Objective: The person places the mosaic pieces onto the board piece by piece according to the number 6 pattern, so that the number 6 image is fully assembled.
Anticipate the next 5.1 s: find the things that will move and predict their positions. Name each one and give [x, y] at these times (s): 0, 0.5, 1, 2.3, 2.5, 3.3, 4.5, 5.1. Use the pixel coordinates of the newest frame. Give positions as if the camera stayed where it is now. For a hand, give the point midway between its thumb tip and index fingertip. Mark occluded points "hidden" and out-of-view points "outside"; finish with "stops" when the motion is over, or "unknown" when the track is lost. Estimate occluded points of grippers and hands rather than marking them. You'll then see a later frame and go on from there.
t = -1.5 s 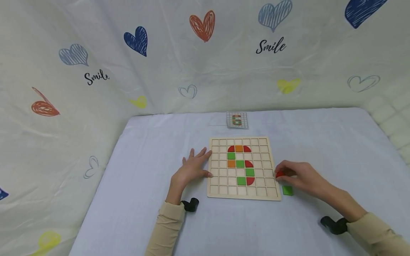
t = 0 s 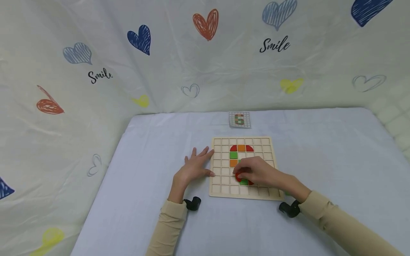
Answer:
green square mosaic piece: hidden hidden hidden hidden hidden [290, 188] [289, 183] [283, 176]
right hand: [242, 177] [237, 180] [237, 183] [259, 181] [268, 181] [290, 191] [292, 185] [289, 177]

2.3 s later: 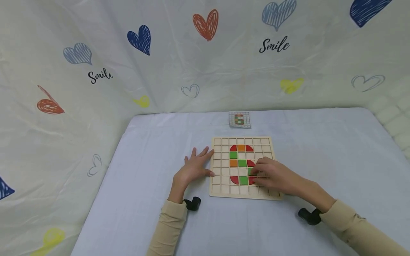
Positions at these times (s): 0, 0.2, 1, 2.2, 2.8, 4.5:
green square mosaic piece: hidden hidden [290, 187] [289, 182] [282, 175] [245, 171]
right hand: [259, 180] [268, 181] [290, 190] [292, 184] [289, 177] [251, 173]

